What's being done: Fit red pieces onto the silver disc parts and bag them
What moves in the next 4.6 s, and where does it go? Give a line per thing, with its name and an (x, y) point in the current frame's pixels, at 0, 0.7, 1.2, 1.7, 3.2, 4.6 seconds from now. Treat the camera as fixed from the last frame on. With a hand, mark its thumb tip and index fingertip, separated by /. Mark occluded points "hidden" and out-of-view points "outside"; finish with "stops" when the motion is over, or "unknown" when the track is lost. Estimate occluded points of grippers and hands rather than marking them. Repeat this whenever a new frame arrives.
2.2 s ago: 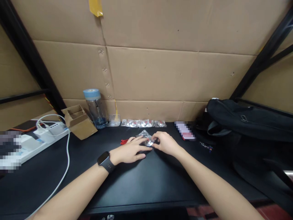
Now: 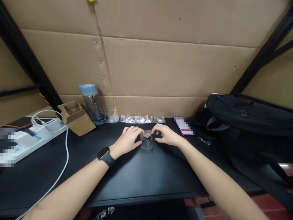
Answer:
small clear plastic bag: (146, 141) (147, 131) (146, 135) (145, 136) hidden hidden
silver disc: hidden hidden hidden (167, 132) (166, 130) (146, 133)
small red piece: hidden hidden hidden hidden (127, 137) (145, 133)
left hand: (141, 141)/(144, 136) (140, 134)/(140, 132) (139, 137)/(143, 134) (142, 140)/(143, 137) (127, 134)/(126, 137) (143, 131)/(144, 133)
right hand: (155, 139)/(152, 135) (156, 134)/(155, 135) (153, 136)/(147, 132) (149, 138)/(144, 136) (166, 136)/(161, 128) (147, 138)/(149, 128)

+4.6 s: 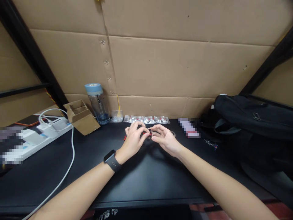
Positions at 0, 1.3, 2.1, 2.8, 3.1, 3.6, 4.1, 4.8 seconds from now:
silver disc: (151, 134) (151, 135) (154, 139) (158, 135) (158, 140) (158, 143) stops
silver disc: (173, 133) (173, 133) hidden hidden hidden hidden (170, 133) (162, 129)
small red piece: (149, 134) (151, 134) (156, 138) (160, 135) (160, 137) (158, 139) stops
small red piece: hidden hidden hidden hidden (128, 138) (132, 131) (144, 137) (147, 133)
left hand: (148, 132)/(149, 134) (149, 134)/(151, 135) (131, 131)/(132, 131) (127, 136)/(128, 138) (128, 137)/(127, 139) (131, 130)/(129, 133) (144, 136)/(144, 135) (147, 132)/(146, 134)
right hand: (152, 140)/(154, 129) (152, 137)/(152, 131) (159, 137)/(158, 139) (162, 132)/(162, 135) (161, 136)/(161, 139) (160, 138)/(158, 139) (173, 137)/(169, 131) (161, 135)/(161, 127)

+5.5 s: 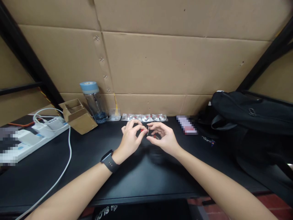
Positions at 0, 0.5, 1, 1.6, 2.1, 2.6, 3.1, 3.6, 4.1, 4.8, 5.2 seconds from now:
silver disc: (154, 141) (154, 141) (154, 141) (154, 141) (154, 140) (154, 140) (154, 140) (154, 140) (150, 129) (147, 133) (147, 132)
silver disc: (148, 130) (148, 130) (148, 130) (147, 132) (147, 141) (144, 143) (146, 144) (146, 136) (145, 129) (146, 133) (146, 132)
small red piece: hidden hidden hidden hidden hidden hidden (155, 138) (156, 138) (153, 129) (152, 132) (151, 133)
small red piece: (142, 130) (143, 130) (146, 131) (146, 132) (148, 139) (147, 140) (146, 142) (144, 136) (143, 129) hidden hidden
left hand: (145, 130)/(146, 131) (146, 130)/(146, 131) (146, 131)/(146, 130) (146, 131)/(147, 133) (147, 142)/(149, 138) (135, 133)/(139, 132) (147, 141)/(148, 144) (142, 133)/(143, 136) (142, 129)/(143, 131) (144, 132)/(145, 133) (146, 133)/(146, 133)
right hand: (148, 139)/(151, 131) (149, 138)/(152, 131) (148, 138)/(151, 130) (152, 134)/(147, 133) (151, 137)/(150, 138) (149, 138)/(148, 138) (156, 140)/(152, 140) (158, 136)/(157, 139) (153, 128)/(153, 131) (149, 134)/(148, 127) (146, 137)/(147, 128)

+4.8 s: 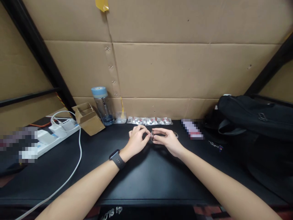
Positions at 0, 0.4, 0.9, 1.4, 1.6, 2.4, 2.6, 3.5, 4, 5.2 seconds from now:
silver disc: (152, 136) (152, 135) (157, 132) (164, 125) (167, 124) (171, 145) (171, 144) (168, 145) (161, 143) (156, 137)
silver disc: (151, 136) (151, 135) (157, 132) (163, 125) (166, 124) (170, 146) (170, 145) (167, 145) (160, 143) (156, 138)
small red piece: (157, 135) (156, 137) (161, 132) (168, 126) (171, 124) (168, 143) (168, 143) (163, 141) (161, 140) hidden
small red piece: hidden hidden (154, 132) (160, 126) (163, 126) hidden hidden hidden hidden hidden
small clear plastic bag: hidden hidden hidden (134, 119) (153, 136) (156, 142) (157, 142) (156, 138) (154, 136) (154, 140)
left hand: (149, 135)/(150, 136) (151, 136)/(151, 137) (119, 123)/(120, 125) (134, 125)/(136, 126) (153, 142)/(155, 144) (151, 153)/(159, 154) (151, 153)/(160, 151) (154, 154)/(160, 147) (153, 155)/(160, 149) (150, 155)/(160, 153)
right hand: (154, 137)/(152, 130) (151, 140)/(152, 131) (156, 134)/(157, 126) (164, 129)/(164, 121) (167, 129)/(166, 120) (171, 152)/(170, 148) (171, 152)/(170, 148) (166, 151)/(169, 148) (161, 147)/(163, 144) (157, 138)/(158, 133)

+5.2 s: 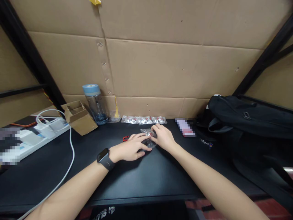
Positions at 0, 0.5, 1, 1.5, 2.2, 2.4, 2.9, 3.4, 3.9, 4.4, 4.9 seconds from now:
silver disc: (151, 136) (149, 135) (149, 134) (149, 136) (148, 137) (149, 136) (128, 124) stops
silver disc: (150, 136) (149, 135) (148, 135) (149, 137) (147, 137) (149, 137) (128, 125) hidden hidden hidden hidden
small clear plastic bag: (148, 138) (150, 141) (154, 131) (153, 134) (150, 136) (150, 136) (127, 124) stops
silver disc: hidden hidden hidden hidden hidden hidden hidden (167, 133) (166, 130) (150, 132) (147, 134)
small red piece: (125, 137) (125, 137) (125, 137) (125, 137) (125, 137) (125, 137) (125, 137) (126, 138) (134, 132) (144, 132) (145, 134)
left hand: (144, 154)/(154, 151) (141, 140)/(147, 133) (143, 135)/(142, 137) (142, 136)/(145, 133) (144, 137)/(145, 137) (146, 136)/(146, 135) (125, 125)/(123, 126) (128, 137)/(126, 138) (134, 132)/(133, 133) (144, 132)/(144, 134) (145, 133)/(145, 135)
right hand: (151, 136)/(152, 132) (157, 137)/(154, 133) (154, 134)/(156, 136) (155, 138)/(152, 126) (151, 134)/(148, 136) (151, 132)/(149, 132) (164, 132)/(162, 127) (168, 136)/(164, 131) (168, 136)/(163, 129) (152, 138)/(149, 129) (148, 140)/(149, 130)

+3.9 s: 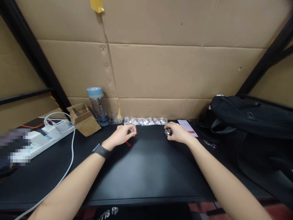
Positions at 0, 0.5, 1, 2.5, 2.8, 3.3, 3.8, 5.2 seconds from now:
silver disc: (168, 131) (152, 133) (149, 135) (151, 144) stops
small red piece: (136, 133) (146, 134) (147, 135) (151, 140) stops
small red piece: (128, 144) hidden hidden hidden hidden (130, 144) (134, 140) (136, 132)
left hand: (136, 133)/(136, 134) (146, 133)/(146, 135) (147, 134)/(147, 136) (151, 144)/(151, 141) (138, 136)/(141, 138) (129, 144)/(129, 144) (135, 138)/(132, 140) (137, 133)/(137, 133)
right hand: (170, 137)/(165, 131) (154, 140)/(151, 130) (150, 141)/(150, 131) (153, 140)/(152, 141) (154, 140)/(153, 141) (171, 141)/(167, 134) (173, 142)/(167, 134) (175, 144)/(166, 137)

